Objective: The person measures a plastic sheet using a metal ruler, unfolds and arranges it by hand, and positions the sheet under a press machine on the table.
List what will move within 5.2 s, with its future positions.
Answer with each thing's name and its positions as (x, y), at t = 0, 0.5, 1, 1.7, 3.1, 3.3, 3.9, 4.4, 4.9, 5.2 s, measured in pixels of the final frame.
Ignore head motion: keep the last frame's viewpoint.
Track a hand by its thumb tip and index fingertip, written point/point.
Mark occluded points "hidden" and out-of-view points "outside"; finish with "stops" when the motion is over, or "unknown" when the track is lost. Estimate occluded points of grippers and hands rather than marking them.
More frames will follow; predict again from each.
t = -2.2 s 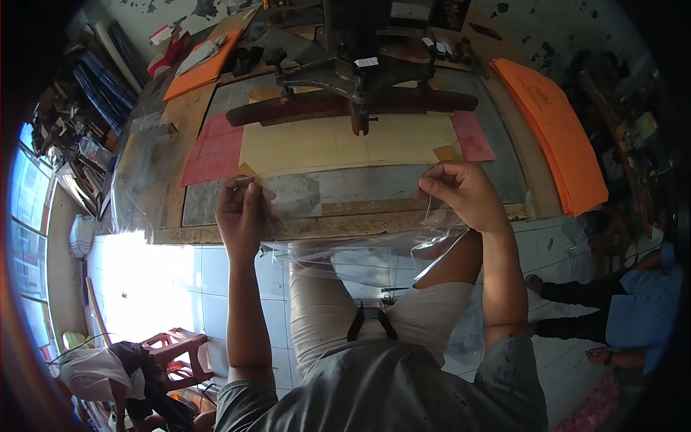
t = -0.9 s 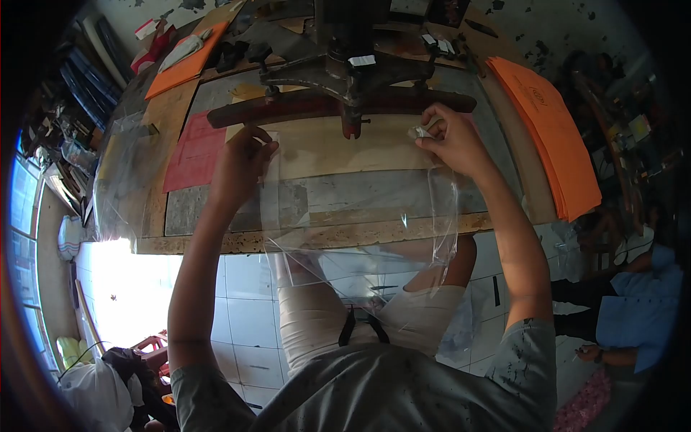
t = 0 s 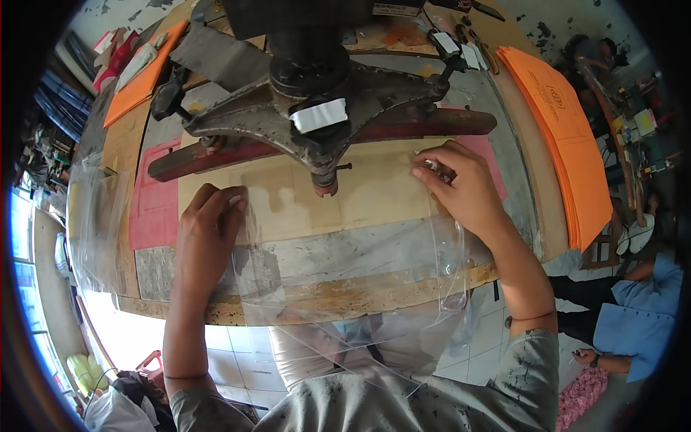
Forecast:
clear plastic sheet: (351, 270) (355, 268) (354, 270) (352, 269) (354, 269) (352, 262) (353, 256) stops
left hand: (237, 206)/(240, 192) (230, 209)/(234, 197) (228, 213)/(231, 204) (230, 214)/(232, 205) (234, 212)/(236, 202) (233, 200)/(235, 188) (237, 195)/(238, 184) stops
right hand: (421, 172)/(421, 162) (424, 175)/(422, 177) (417, 182)/(418, 190) (417, 186)/(418, 188) (435, 184)/(423, 171) (434, 172)/(419, 156) (438, 166)/(425, 151) stops

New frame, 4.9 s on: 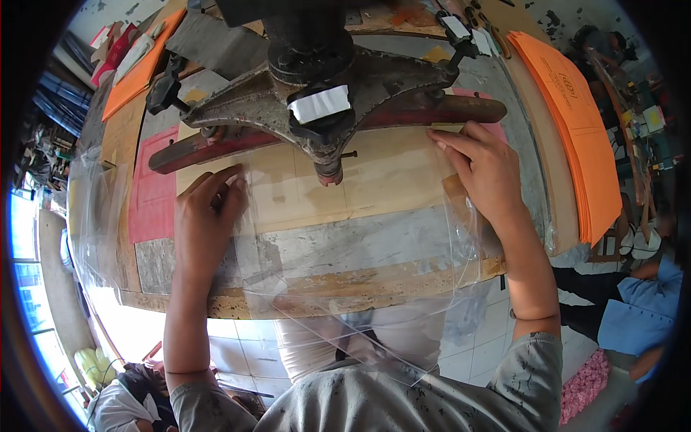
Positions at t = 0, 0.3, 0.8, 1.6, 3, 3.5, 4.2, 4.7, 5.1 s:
clear plastic sheet: (356, 244) (357, 246) (340, 249) (343, 248) (354, 243) (355, 245) (352, 265) (342, 271) (340, 276)
left hand: (236, 185)/(236, 169) (238, 186)/(237, 169) (244, 207)/(239, 178) (244, 212)/(237, 181) unknown
right hand: (448, 149)/(436, 133) (446, 151)/(436, 135) (430, 170)/(431, 146) (429, 169)/(428, 143) (430, 172)/(434, 147) (429, 171)/(434, 146) (472, 227)/(461, 203) (488, 246)/(477, 232) (490, 244)/(483, 235)

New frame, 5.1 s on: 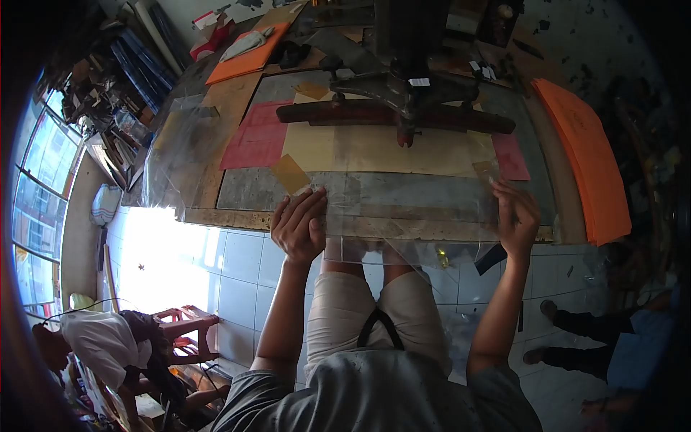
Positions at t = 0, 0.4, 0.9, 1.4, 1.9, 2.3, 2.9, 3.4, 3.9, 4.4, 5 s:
clear plastic sheet: (405, 194) (404, 195) (405, 195) (405, 196) (404, 195) (404, 196) (410, 194) (413, 190) (415, 195) (407, 203) (387, 242)
left hand: (313, 213)/(324, 200) (312, 215)/(324, 201) (312, 215)/(324, 201) (313, 214)/(323, 201) (313, 215)/(322, 202) (318, 212)/(322, 202) (345, 157)/(349, 134) (349, 151)/(350, 135) (337, 141)/(330, 131) (343, 155)/(336, 127) (328, 183)/(317, 149)
right hand: (503, 195)/(498, 192) (502, 195)/(498, 192) (502, 195)/(499, 192) (502, 194)/(499, 192) (502, 194)/(499, 192) (499, 194)/(498, 187) (473, 154)/(472, 142) (475, 155)/(474, 139) (484, 150)/(483, 151) (487, 168)/(488, 175) (472, 196)/(467, 189)

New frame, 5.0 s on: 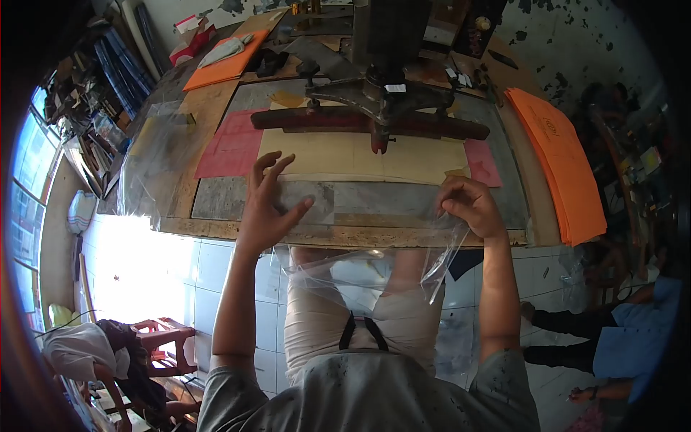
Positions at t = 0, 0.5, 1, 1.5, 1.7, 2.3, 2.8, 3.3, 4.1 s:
clear plastic sheet: (362, 251) (359, 255) (382, 267) (376, 295) (373, 309) (364, 312) (366, 321) (371, 324) (377, 320)
left hand: (303, 193)/(293, 159) (280, 190)/(275, 179) (304, 209)/(293, 185) (381, 294)/(377, 287) (375, 310)/(373, 303) (365, 333)/(366, 329) (334, 324)/(328, 319) (320, 318)/(314, 321) (313, 318)/(305, 313)
right hand: (445, 203)/(441, 197) (434, 212)/(425, 209) (427, 226)/(425, 226) (409, 308)/(417, 294) (402, 320)/(410, 309) (397, 333)/(408, 326) (417, 328)/(428, 323) (446, 317)/(453, 320) (480, 292)/(483, 290)

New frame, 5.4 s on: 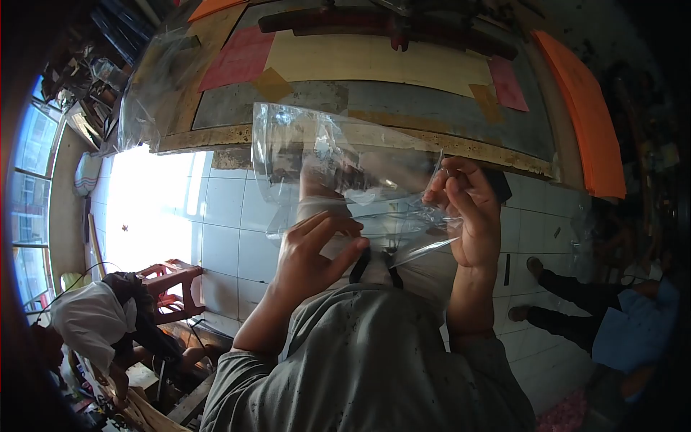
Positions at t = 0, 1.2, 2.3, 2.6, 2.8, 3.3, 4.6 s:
clear plastic sheet: (351, 186) (336, 204) (306, 181) (307, 203) (312, 199) (357, 198) (381, 220)
left hand: (361, 241)/(352, 232) (267, 205)/(270, 189) (215, 176)/(216, 170) (205, 185)/(204, 182) (210, 186)/(205, 189) (325, 194)/(308, 193) (344, 216)/(347, 206)
right hand: (452, 181)/(440, 162) (412, 251)/(406, 210) (410, 214)/(414, 192) (403, 220)/(416, 191) (419, 207)/(422, 197) (455, 210)/(477, 174) (411, 210)/(419, 195)

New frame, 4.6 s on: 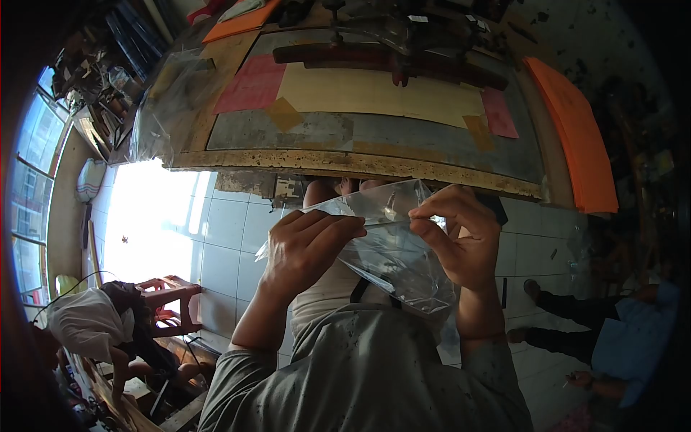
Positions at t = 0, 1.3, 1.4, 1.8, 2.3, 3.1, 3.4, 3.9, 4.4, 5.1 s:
clear plastic sheet: (383, 238) (403, 155) (405, 154) (403, 156) (399, 151) (397, 149) stops
left hand: (351, 235)/(354, 225) (337, 88)/(334, 88) (337, 89)/(335, 88) (334, 93)/(332, 94) (329, 84)/(328, 90) (324, 81)/(326, 91) (319, 77)/(322, 86) stops
right hand: (409, 228)/(415, 215) (469, 94)/(466, 99) (470, 94)/(467, 99) (470, 96)/(466, 100) (472, 101)/(466, 107) (472, 101)/(467, 106) (470, 100)/(465, 104) (467, 103)/(463, 106) (470, 101)/(465, 106) (471, 98)/(465, 102)

